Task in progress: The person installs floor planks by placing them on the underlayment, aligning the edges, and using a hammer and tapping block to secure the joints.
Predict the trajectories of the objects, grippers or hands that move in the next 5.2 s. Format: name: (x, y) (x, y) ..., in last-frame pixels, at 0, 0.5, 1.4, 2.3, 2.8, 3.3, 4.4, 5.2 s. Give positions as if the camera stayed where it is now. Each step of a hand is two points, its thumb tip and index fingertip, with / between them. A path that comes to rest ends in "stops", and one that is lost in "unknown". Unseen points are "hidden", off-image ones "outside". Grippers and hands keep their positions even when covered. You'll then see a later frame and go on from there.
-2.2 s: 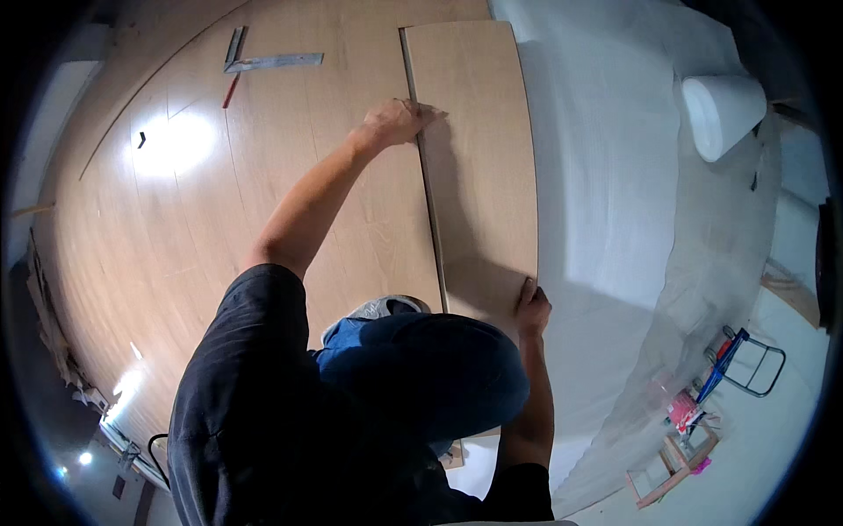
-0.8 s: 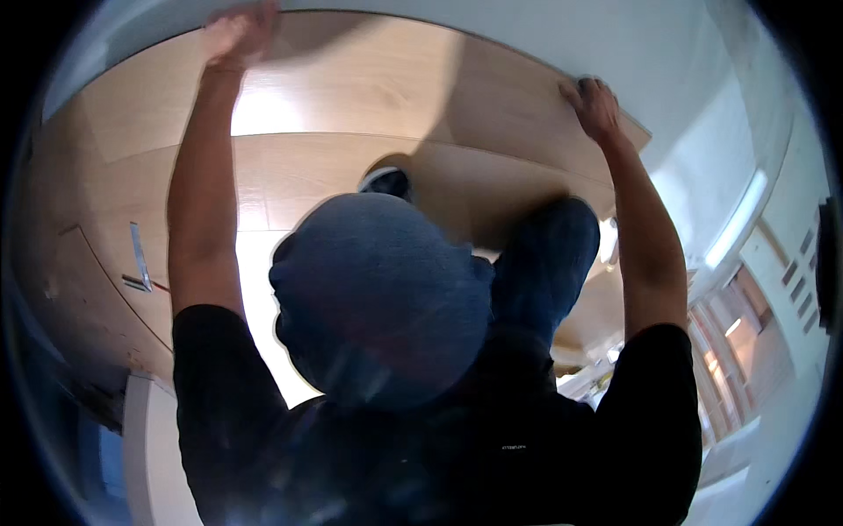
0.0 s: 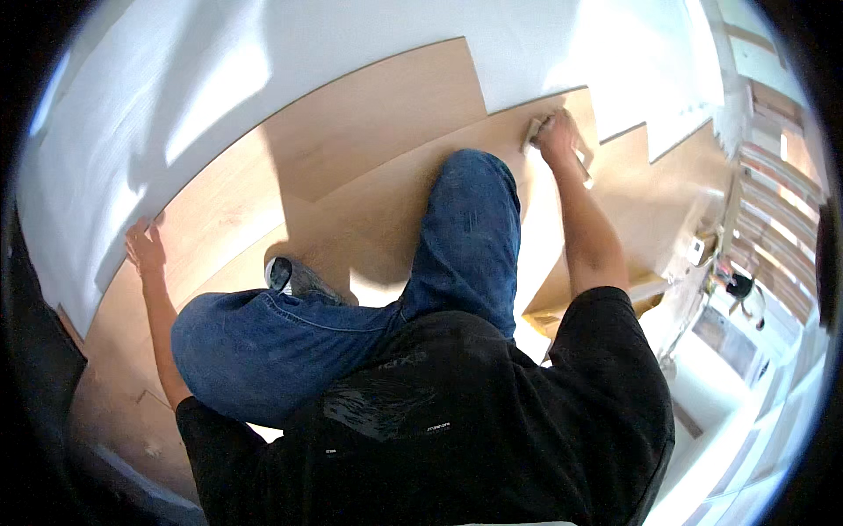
light oak floor plank: (274, 178) (254, 173) stops
claw hammer: (560, 142) (573, 155) (190, 232) (114, 173) (83, 179) (77, 194) (86, 177) hidden
white tapping block: (537, 134) (555, 151) (217, 152) (132, 201) (140, 195) (130, 204) (150, 197) (296, 67)
left hand: (149, 230)/(140, 227) (251, 316)/(239, 304) (194, 149)/(191, 138) (101, 221)/(109, 217) (108, 216)/(106, 209) (104, 224)/(101, 214) (116, 227)/(111, 215) (263, 92)/(225, 74)
right hand: (531, 126)/(547, 105) (566, 152)/(563, 147) (247, 164)/(232, 141) (166, 102)/(171, 77) (116, 118)/(122, 94) (105, 134)/(100, 120) (143, 104)/(142, 86) outside

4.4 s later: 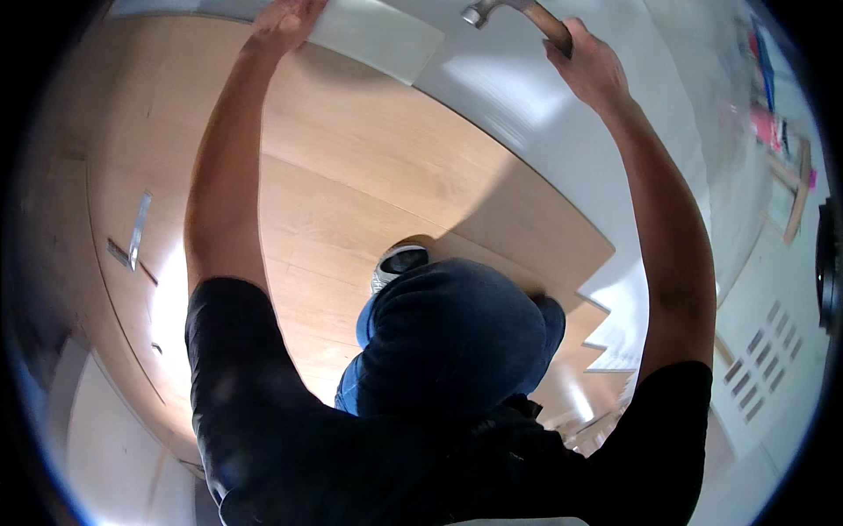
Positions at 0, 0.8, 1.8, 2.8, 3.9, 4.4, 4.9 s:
claw hammer: (543, 21) hidden (650, 74) outside (593, 150) (563, 180) (572, 205)
white tapping block: (375, 36) (573, 170) (448, 59) (394, 17) (569, 169) (544, 144) (574, 183)
left hand: outside (550, 152)/(552, 101) (381, 58)/(430, 6) outside (542, 157)/(557, 129) (354, 210)/(346, 179) (230, 278)/(214, 257)
right hand: (554, 47)/(566, 36) (670, 168)/(667, 161) (650, 91)/(655, 81) outside (638, 166)/(635, 160) (564, 188)/(574, 161) (552, 216)/(565, 205)

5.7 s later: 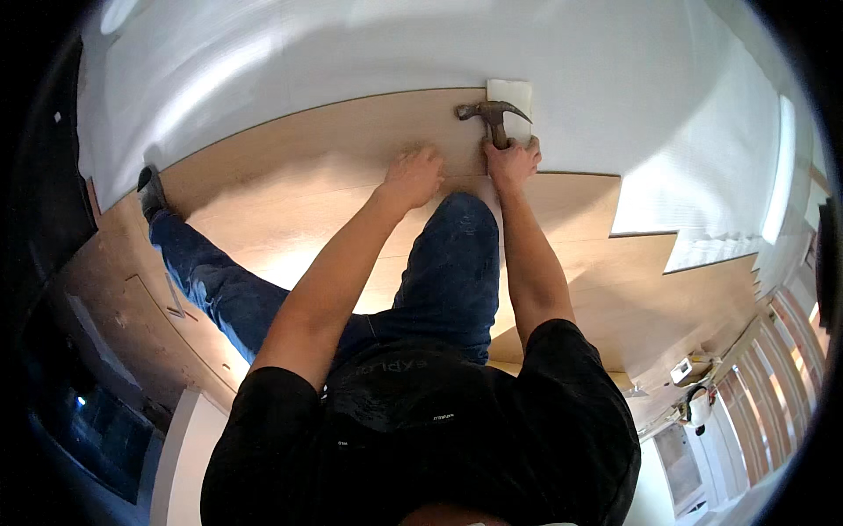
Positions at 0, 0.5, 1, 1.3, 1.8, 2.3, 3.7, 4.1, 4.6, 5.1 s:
claw hammer: (498, 131) (500, 130) (503, 131) (570, 150) (590, 172) (600, 178) (605, 174) (583, 166) (551, 149) (530, 211)
white tapping block: (511, 113) (512, 109) (514, 106) (500, 120) (534, 126) (537, 127) (547, 122) (537, 128) (529, 138) (502, 197)
left hand: (438, 178)/(439, 160) (463, 160)/(461, 151) (475, 156)/(476, 146) (476, 148)/(486, 132) (516, 148)/(508, 126) (527, 155)/(500, 133) (533, 134)/(505, 128) (529, 152)/(503, 134) (292, 185)/(306, 167) (301, 325)/(317, 310)
right hand: (488, 144)/(509, 143) (485, 142)/(509, 142) (491, 140)/(513, 141) (558, 155)/(560, 155) (582, 172)/(583, 174) (588, 178)/(591, 179) (587, 168)/(589, 170) (574, 168)/(577, 164) (546, 146)/(553, 144) (523, 218)/(535, 219)

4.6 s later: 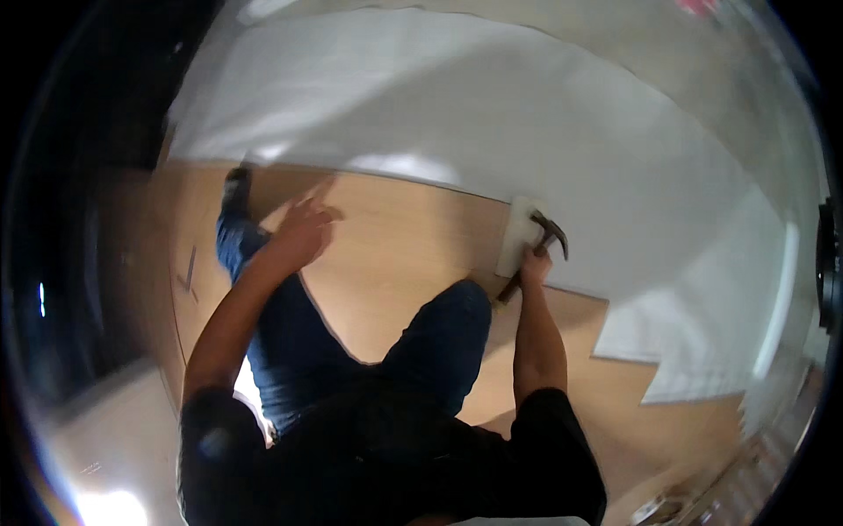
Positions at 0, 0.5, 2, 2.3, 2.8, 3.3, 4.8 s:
claw hammer: (540, 247) (515, 296) outside outside (661, 510) (690, 493) (773, 442)
white tapping block: (522, 237) (491, 281) outside outside (662, 514) hidden (771, 443)
left hand: (324, 231)/(338, 220) (310, 316)/(326, 306) (678, 393)/(672, 384) (765, 383)/(761, 380) (740, 402)/(736, 399) unknown
right hand: (535, 243)/(542, 243) (508, 303)/(520, 305) outside outside (670, 518)/(666, 515) (699, 500)/(695, 499) (775, 443)/(775, 443)

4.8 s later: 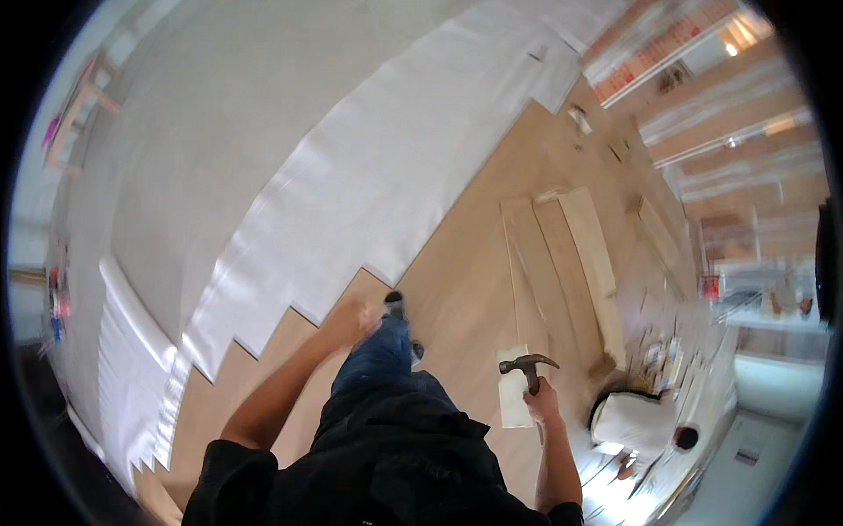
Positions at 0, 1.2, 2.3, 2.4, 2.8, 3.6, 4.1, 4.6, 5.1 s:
light oak floor plank: (527, 276) (527, 276) (527, 276) (525, 271) (523, 262) (486, 203) (416, 229) (443, 242) (441, 239)
claw hammer: (532, 379) (399, 310) (412, 329) stops
white tapping block: (515, 389) (420, 308) (404, 345) stops
left hand: (368, 324)/(364, 319) (395, 305)/(397, 304) (361, 317)/(356, 312) (380, 286)/(378, 282) (498, 273)/(491, 271) (463, 178)/(464, 183) (361, 275)/(356, 268) (426, 285)/(436, 284) (426, 283)/(435, 285)
right hand: (523, 393)/(530, 386) (423, 302)/(417, 299) (525, 286)/(529, 287) (534, 284)/(537, 285) (534, 274)/(539, 275) (509, 200)/(504, 199) (455, 183)/(460, 180) (462, 191)/(468, 183) (457, 192)/(462, 185)

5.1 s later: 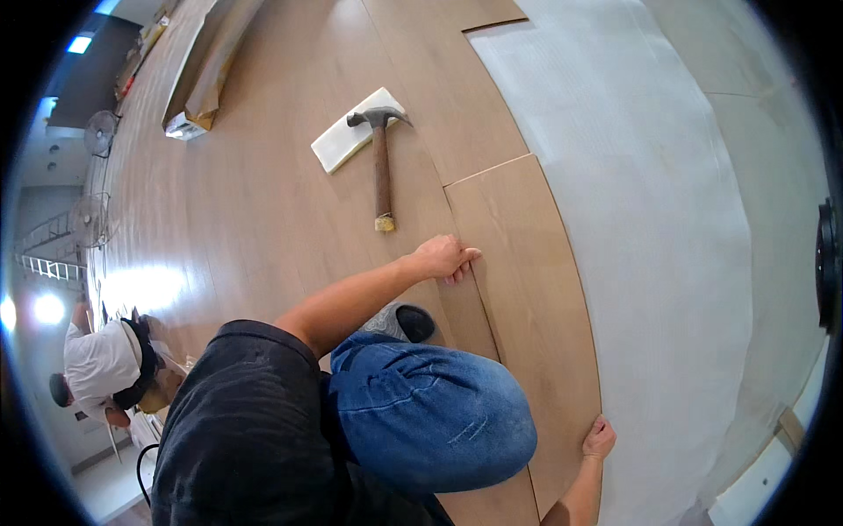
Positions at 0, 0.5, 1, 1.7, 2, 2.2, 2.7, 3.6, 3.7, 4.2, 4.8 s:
light oak floor plank: (548, 342) (540, 357) (559, 422) (558, 389) (546, 338) stops
claw hammer: (381, 160) (381, 160) (381, 160) (381, 160) (381, 160) (381, 160) (459, 184) (515, 393) (506, 390) (504, 423) (687, 315)
white tapping block: (356, 131) (356, 131) (356, 131) (356, 131) (356, 131) (356, 131) (356, 131) (392, 109) (382, 114) (613, 296) (606, 298)
left hand: (479, 253)/(460, 272) (539, 323)/(576, 293) (528, 283)/(574, 261) (526, 286)/(567, 257) (538, 297)/(572, 274) (435, 223)/(426, 183) (445, 259)/(441, 237) (378, 144)/(348, 115) (388, 149)/(356, 121) (569, 278)/(616, 257) (577, 295)/(611, 280)
right hand: (600, 415)/(598, 425) (591, 415)/(591, 427) (605, 438)/(596, 445) (603, 430)/(599, 431) (579, 422)/(587, 423) (542, 373)/(555, 369) (454, 209)/(466, 205) (480, 395)/(491, 388) (481, 400)/(495, 396) (488, 426)/(504, 425) (675, 346)/(685, 345)

